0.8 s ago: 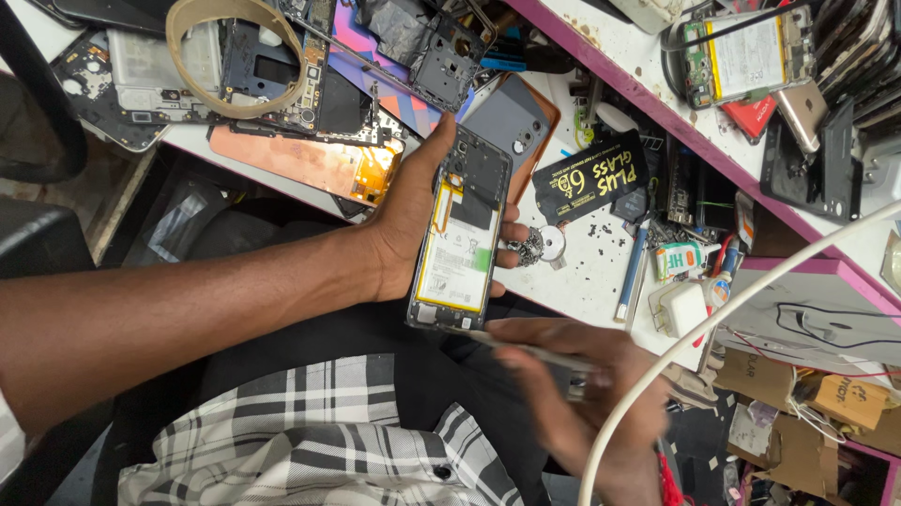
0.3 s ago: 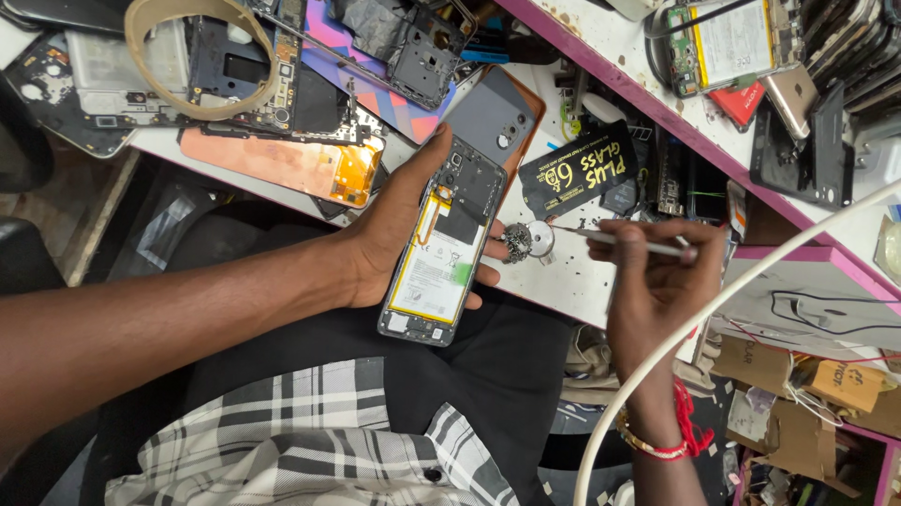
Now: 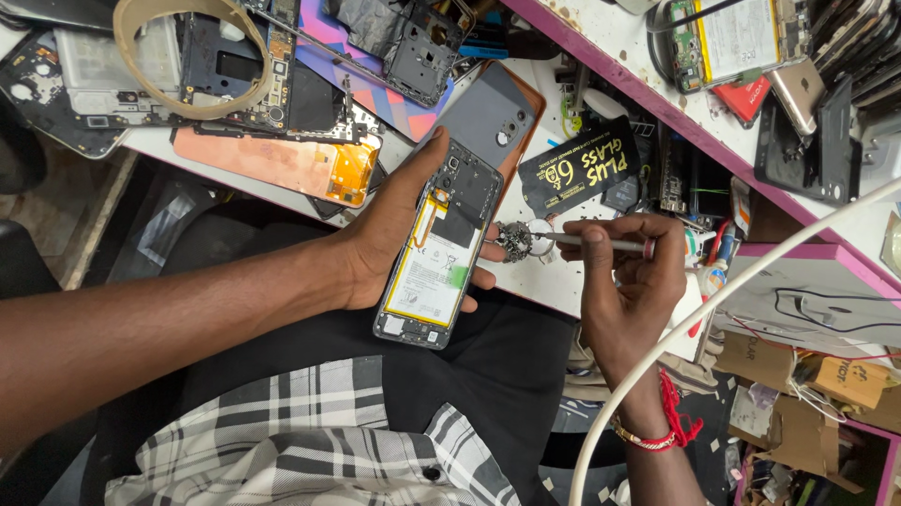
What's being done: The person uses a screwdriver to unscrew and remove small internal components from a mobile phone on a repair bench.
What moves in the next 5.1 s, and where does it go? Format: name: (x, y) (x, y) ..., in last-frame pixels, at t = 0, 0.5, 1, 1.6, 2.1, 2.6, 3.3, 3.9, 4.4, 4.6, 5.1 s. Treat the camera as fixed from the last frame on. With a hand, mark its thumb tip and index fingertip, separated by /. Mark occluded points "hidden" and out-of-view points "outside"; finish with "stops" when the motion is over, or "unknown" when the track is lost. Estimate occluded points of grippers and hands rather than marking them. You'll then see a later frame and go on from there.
silver precision screwdriver with red cap: (594, 242) (622, 253) (553, 259) (561, 252) (542, 264) (609, 241) (591, 239) stops
right hand: (594, 226)/(615, 227) (610, 226)/(622, 226) (523, 253)/(528, 231) (537, 245)/(530, 224) (519, 261)/(519, 254) (613, 223)/(641, 216) (586, 228)/(620, 219) (581, 236)/(609, 220) stops

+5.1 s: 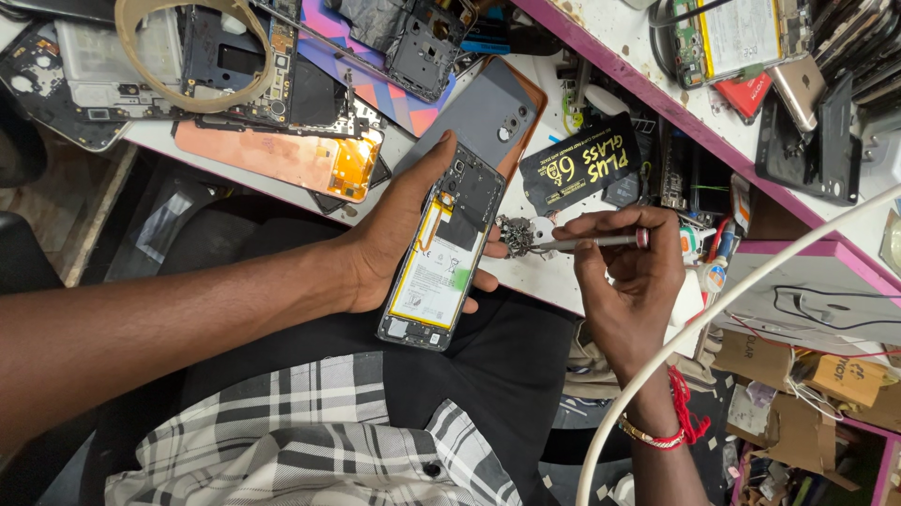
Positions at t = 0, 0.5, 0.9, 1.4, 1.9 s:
silver precision screwdriver with red cap: (590, 242) (588, 242) (586, 243) (594, 242) (571, 267)
left hand: (440, 134)/(499, 216) (439, 136)/(499, 209) (438, 136)/(498, 222) (438, 136)/(496, 224) (432, 110)/(515, 203)
right hand: (584, 240)/(611, 222) (581, 237)/(606, 223) (580, 235)/(603, 221) (592, 234)/(616, 218) (586, 259)/(601, 233)

